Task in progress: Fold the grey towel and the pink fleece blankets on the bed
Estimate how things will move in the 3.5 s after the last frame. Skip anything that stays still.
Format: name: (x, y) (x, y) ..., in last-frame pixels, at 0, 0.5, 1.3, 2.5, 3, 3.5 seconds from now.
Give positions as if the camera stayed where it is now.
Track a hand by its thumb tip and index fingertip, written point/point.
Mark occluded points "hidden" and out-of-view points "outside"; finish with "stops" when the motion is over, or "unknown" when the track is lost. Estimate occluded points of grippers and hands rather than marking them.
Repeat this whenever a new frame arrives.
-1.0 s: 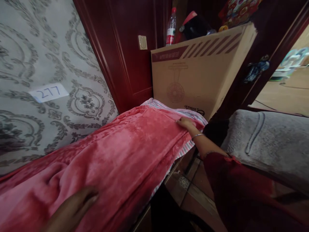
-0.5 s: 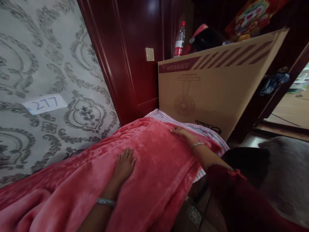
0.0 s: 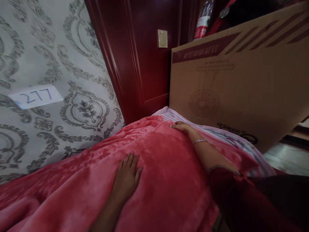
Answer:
pink fleece blanket: (97, 197) (99, 197) (106, 204) (98, 212) (104, 215) (97, 211)
left hand: (139, 168)/(138, 156) (139, 168)/(138, 156) (116, 164)/(112, 156) (118, 165)/(112, 157) (119, 162)/(113, 155) (113, 157)/(114, 149)
right hand: (169, 127)/(172, 125) (173, 125)/(171, 117) (169, 127)/(166, 120) (173, 128)/(171, 124) unknown

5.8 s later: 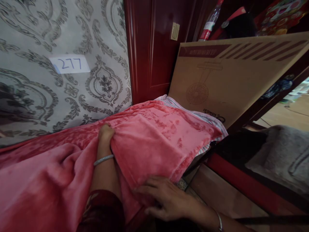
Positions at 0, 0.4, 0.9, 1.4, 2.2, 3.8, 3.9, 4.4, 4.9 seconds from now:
pink fleece blanket: (99, 177) (99, 175) (100, 170) (118, 156) (125, 143) (106, 164) (106, 171) (124, 161) (101, 179)
left hand: (111, 129)/(110, 125) (130, 128)/(127, 122) (123, 128)/(120, 124) (124, 122)/(119, 119) (147, 114)/(145, 113) (138, 117)/(138, 117) (138, 123)/(139, 122) (126, 200)/(128, 179) (112, 222)/(114, 203)
right hand: (147, 208)/(134, 190) (149, 185)/(144, 165) (168, 151)/(168, 141) (171, 146)/(164, 131) (189, 122)/(186, 121) (169, 147)/(162, 141) (169, 146)/(163, 140) (169, 149)/(166, 143) (169, 145)/(164, 141)

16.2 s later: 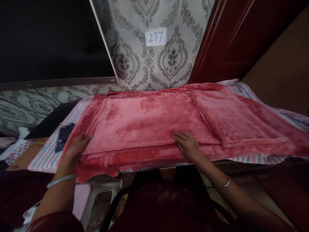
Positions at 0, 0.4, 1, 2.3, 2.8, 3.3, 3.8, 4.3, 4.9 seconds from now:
pink fleece blanket: (167, 121) (167, 120) (167, 121) (164, 114) (164, 114) (161, 116) stops
right hand: (177, 140)/(170, 137) (175, 141)/(171, 138) (153, 147)/(148, 135) (154, 132)/(151, 125) (160, 128)/(157, 118) (193, 95)/(193, 91) (191, 91)/(190, 91) (195, 97)/(192, 94) (207, 123)/(202, 116)

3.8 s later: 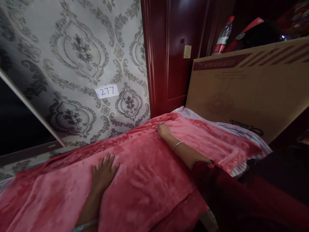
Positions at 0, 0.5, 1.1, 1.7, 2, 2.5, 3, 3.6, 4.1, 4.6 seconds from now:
pink fleece blanket: (138, 168) (135, 173) (134, 176) (134, 171) (137, 169) stops
right hand: (158, 129)/(157, 127) (163, 134)/(160, 132) (186, 161)/(178, 152) (175, 148)/(174, 139) (169, 161)/(167, 148) (161, 143)/(159, 136) (158, 127)/(158, 122) (152, 138)/(152, 132) (162, 138)/(160, 131) (164, 147)/(163, 139)

